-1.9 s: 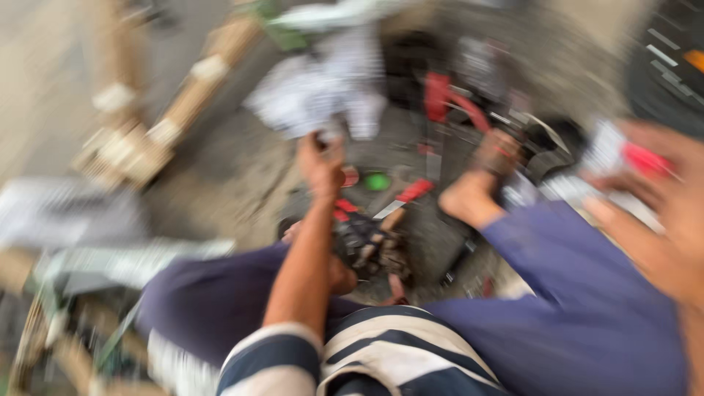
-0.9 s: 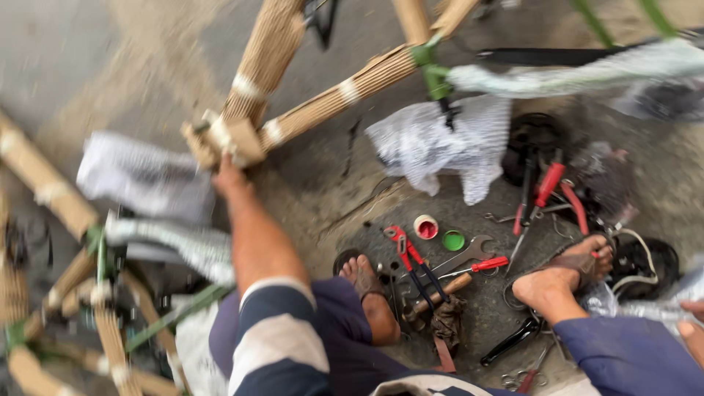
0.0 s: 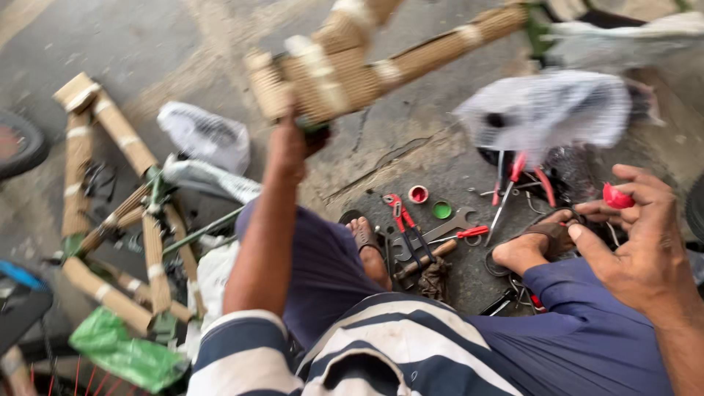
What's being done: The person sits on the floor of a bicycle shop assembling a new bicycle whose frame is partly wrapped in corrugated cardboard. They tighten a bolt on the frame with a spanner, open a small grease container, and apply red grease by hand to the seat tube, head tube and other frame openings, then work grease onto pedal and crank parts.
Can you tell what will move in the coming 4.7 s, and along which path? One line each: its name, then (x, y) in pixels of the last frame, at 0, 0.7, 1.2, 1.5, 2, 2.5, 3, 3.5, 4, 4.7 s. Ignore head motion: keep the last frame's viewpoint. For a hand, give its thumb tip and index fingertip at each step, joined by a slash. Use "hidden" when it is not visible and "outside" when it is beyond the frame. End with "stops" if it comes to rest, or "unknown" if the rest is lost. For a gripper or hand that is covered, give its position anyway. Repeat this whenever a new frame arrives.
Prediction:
green bicycle frame wrapped in cardboard: (347, 44) (458, 30) (457, 43) (462, 44) (468, 44) (466, 41) stops
left hand: (289, 98)/(313, 107) (370, 123)/(423, 90) (372, 128)/(423, 99) (375, 126)/(425, 98) (378, 125)/(432, 98) (377, 121)/(428, 96) (375, 118)/(426, 96) (382, 122)/(430, 98) (449, 155)/(445, 105) (446, 156)/(441, 103)
right hand: (571, 227)/(614, 186) (431, 175)/(470, 143) (424, 170)/(452, 137) (424, 188)/(481, 153) (409, 210)/(493, 160) (450, 213)/(499, 149) (455, 186)/(496, 145) (448, 180)/(495, 141) (452, 194)/(497, 137) (475, 208)/(499, 145)

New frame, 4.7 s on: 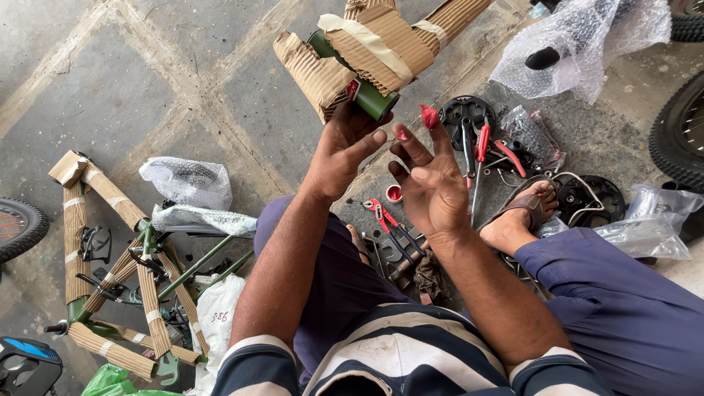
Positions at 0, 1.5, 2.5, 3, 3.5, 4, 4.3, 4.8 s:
green bicycle frame wrapped in cardboard: (377, 31) (390, 31) (387, 32) (386, 30) (386, 29) (388, 25) (387, 23) (395, 21)
left hand: (383, 134)/(371, 91) (382, 149)/(379, 87) (363, 148)/(370, 96) (365, 147)/(370, 92) (366, 146)/(371, 91) (371, 144)/(372, 87) (379, 140)/(381, 87) (387, 135)/(393, 84)
right hand: (419, 175)/(429, 114) (395, 149)/(405, 116) (376, 187)/(401, 122) (392, 191)/(420, 114) (416, 170)/(431, 99) (405, 163)/(459, 100) (411, 152)/(461, 100) (460, 115)/(434, 103)

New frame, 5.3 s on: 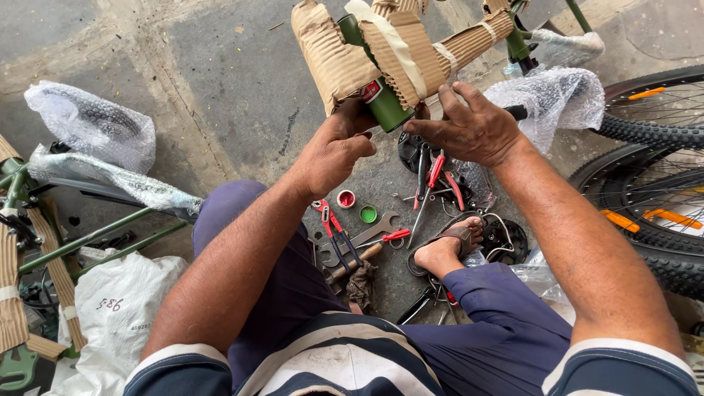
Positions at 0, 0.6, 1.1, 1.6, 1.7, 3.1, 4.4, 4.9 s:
green bicycle frame wrapped in cardboard: (407, 44) (408, 44) (406, 44) (398, 42) (398, 41) (397, 39) (390, 43) (391, 45)
left hand: (369, 150)/(383, 100) (369, 149)/(382, 101) (364, 150)/(380, 97) (355, 149)/(368, 99) (355, 149)/(368, 99) (344, 146)/(360, 97) (333, 145)/(347, 98) (335, 141)/(349, 99)
right hand: (428, 125)/(407, 117) (433, 139)/(431, 127) (410, 156)/(409, 145) (420, 143)/(468, 113) (419, 138)/(465, 110) (432, 151)/(465, 119) (430, 150)/(420, 94) (453, 159)/(437, 112)

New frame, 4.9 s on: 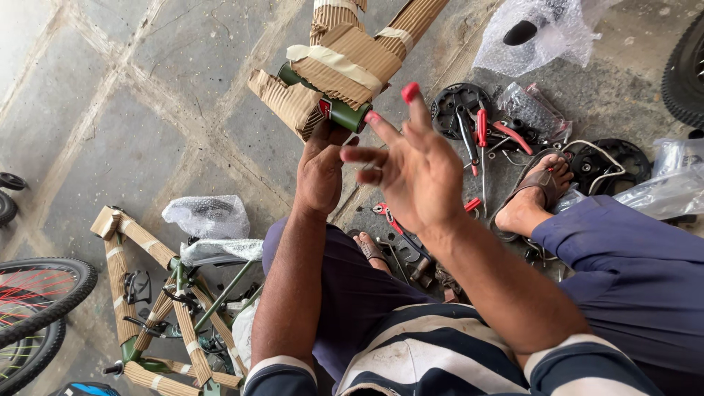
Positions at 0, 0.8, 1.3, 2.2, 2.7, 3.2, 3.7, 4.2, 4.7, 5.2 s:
green bicycle frame wrapped in cardboard: (350, 48) (350, 50) (354, 86) (367, 75) (365, 74) stops
left hand: (343, 151)/(342, 110) (344, 146)/(344, 115) (366, 159)/(363, 149) (379, 192)/(407, 183) (383, 189)/(417, 179) (382, 187)/(418, 181) (380, 186)/(417, 182) (381, 185)/(414, 182) (381, 185)/(413, 182) (383, 186)/(420, 184)
right hand: (415, 122)/(411, 81) (421, 148)/(410, 92) (410, 194)/(433, 108) (354, 175)/(313, 159) (345, 180)/(307, 152) (354, 168)/(326, 148) (349, 166)/(333, 148) (346, 177)/(316, 142) (347, 180)/(320, 146) (339, 179)/(308, 129)

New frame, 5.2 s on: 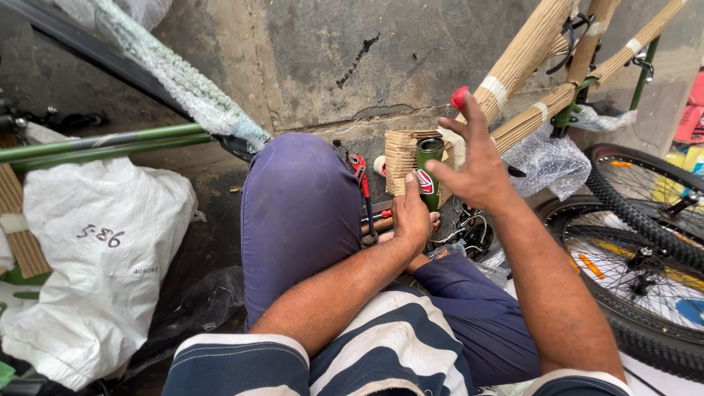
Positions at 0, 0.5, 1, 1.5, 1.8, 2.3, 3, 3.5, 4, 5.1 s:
green bicycle frame wrapped in cardboard: (506, 73) (482, 80) (515, 65) (561, 80) (595, 92) (594, 74) (570, 25) (647, 72) (695, 145) (572, 214)
left hand: (407, 173)/(429, 197) (395, 167)/(398, 167) (429, 176)/(415, 162) (478, 184)/(460, 158) (498, 204)/(483, 184) (514, 112)/(498, 97) (484, 87)/(471, 66) (562, 136)/(546, 99) (563, 234)/(598, 183) (451, 227)/(484, 188)
right hand: (428, 165)/(461, 90) (485, 89)/(565, 40) (513, 120)/(570, 90) (537, 149)/(598, 149) (537, 129)/(645, 148) (537, 122)/(645, 137) (529, 130)/(610, 134) (556, 141)/(618, 162) (524, 167)/(573, 197) (596, 220)/(701, 191)

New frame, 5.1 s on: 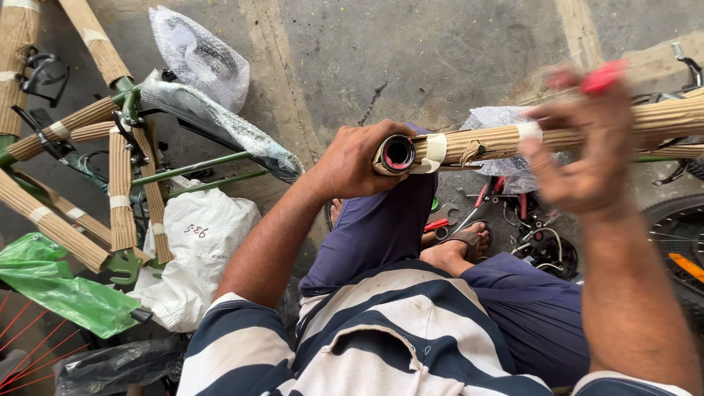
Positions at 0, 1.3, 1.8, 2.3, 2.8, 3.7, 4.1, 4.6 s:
green bicycle frame wrapped in cardboard: (506, 141) (531, 138) (537, 135) stops
right hand: (533, 140)/(585, 72) (406, 227)/(449, 134) (422, 235)/(405, 180) (451, 248)/(439, 143) (452, 252)/(456, 130) (394, 240)/(401, 144) (406, 251)/(411, 150) (426, 236)/(407, 166)

